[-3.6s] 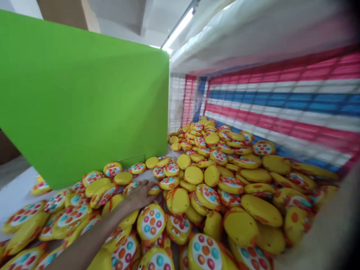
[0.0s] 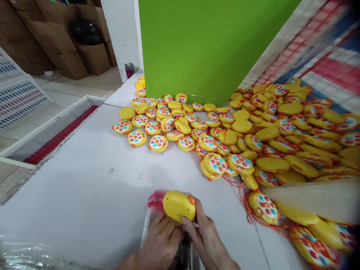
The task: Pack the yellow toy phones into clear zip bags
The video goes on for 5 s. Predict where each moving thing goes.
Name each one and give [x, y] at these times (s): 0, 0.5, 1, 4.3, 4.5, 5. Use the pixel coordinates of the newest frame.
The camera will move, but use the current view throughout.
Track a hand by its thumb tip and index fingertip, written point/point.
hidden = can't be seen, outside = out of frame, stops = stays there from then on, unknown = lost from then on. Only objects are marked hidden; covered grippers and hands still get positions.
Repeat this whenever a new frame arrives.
yellow toy phone: [179, 206] [180, 221] [178, 250] hidden hidden hidden
yellow toy phone: [158, 143] [158, 143] [158, 143] [166, 164] [183, 193] [206, 233]
clear zip bag: [170, 234] [170, 234] [170, 244] hidden hidden hidden
left hand: [183, 234]/[186, 234] [157, 208]/[157, 211] [168, 207]/[171, 214] [166, 164]/[169, 159] [180, 186]/[188, 186] [183, 236]/[182, 217]
right hand: [185, 220]/[186, 197] [193, 226]/[184, 206] [184, 225]/[181, 228] unknown

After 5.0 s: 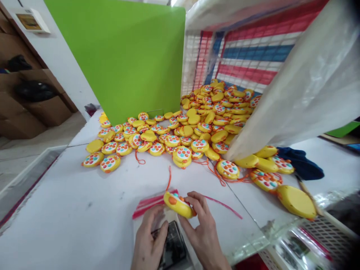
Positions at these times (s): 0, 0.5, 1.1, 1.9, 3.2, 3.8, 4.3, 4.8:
yellow toy phone: [178, 204] [183, 220] [187, 206] [184, 226] [167, 224] [167, 268] stops
clear zip bag: [166, 240] [166, 240] [166, 240] [166, 240] [159, 255] [161, 265] [163, 264] [161, 267]
pink seal strip: hidden hidden hidden hidden hidden hidden [166, 221] [212, 199]
left hand: [166, 221]/[164, 207] [172, 227]/[181, 211] [165, 226]/[169, 216] [161, 227]/[163, 210] [148, 221]/[152, 222] [153, 227]/[159, 227] [154, 228]/[161, 233] [148, 229]/[150, 234]
right hand: [185, 212]/[183, 200] [182, 225]/[181, 214] [192, 205]/[192, 199] [189, 223]/[187, 209] [178, 216]/[170, 201] [163, 224]/[161, 231] [172, 214]/[171, 217] [217, 219]/[216, 214]

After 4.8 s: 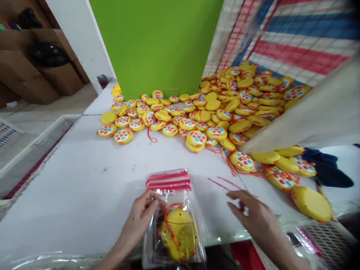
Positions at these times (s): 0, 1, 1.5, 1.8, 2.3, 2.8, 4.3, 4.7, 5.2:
yellow toy phone: [170, 130] [170, 130] [170, 130] [168, 134] [183, 173] [185, 202] [194, 210] [173, 191] [178, 200]
pink seal strip: [220, 185] [230, 192] stops
right hand: [228, 203]/[226, 199] [203, 193]/[198, 197] [165, 140]/[168, 128] [168, 140]/[164, 128] [187, 177]/[181, 167] [188, 209]/[185, 197] [202, 206]/[194, 194] [180, 196]/[176, 180] [187, 200]/[179, 183]

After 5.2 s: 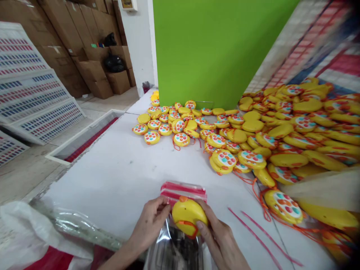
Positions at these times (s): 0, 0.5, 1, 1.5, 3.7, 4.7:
yellow toy phone: [190, 217] [182, 255] [183, 258] [185, 248] hidden hidden
yellow toy phone: hidden hidden hidden hidden [180, 161] [196, 196]
clear zip bag: [177, 241] [177, 246] [182, 247] [180, 243] hidden hidden
pink seal strip: hidden hidden [184, 211] [254, 224] hidden [250, 224]
left hand: [172, 203]/[172, 211] [174, 208]/[177, 217] [175, 213]/[182, 221] [173, 206]/[173, 211] [172, 191]/[165, 172] [178, 219]/[183, 208]
right hand: [200, 221]/[195, 199] [183, 216]/[179, 219] [199, 209]/[197, 211] [267, 259]/[264, 249] [181, 165]/[178, 153] [203, 196]/[200, 188]

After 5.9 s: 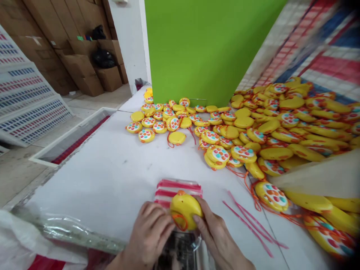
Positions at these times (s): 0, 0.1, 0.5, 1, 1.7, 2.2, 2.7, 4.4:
yellow toy phone: [186, 211] [189, 211] [188, 225] [183, 254] [184, 249] [184, 250] [182, 247] hidden
pink seal strip: hidden hidden hidden hidden [230, 214] [251, 219] [251, 219] hidden
left hand: [169, 219]/[171, 224] [161, 210]/[162, 207] [171, 202]/[172, 211] [175, 208]/[180, 212] [169, 205]/[171, 211] [166, 205]/[166, 208] [164, 204]/[164, 207] unknown
right hand: [196, 219]/[193, 200] [199, 221]/[195, 201] [195, 217]/[186, 212] [179, 207]/[173, 209] [251, 214]/[251, 216] [200, 215]/[199, 214] [200, 216]/[200, 218] [185, 182]/[177, 170]

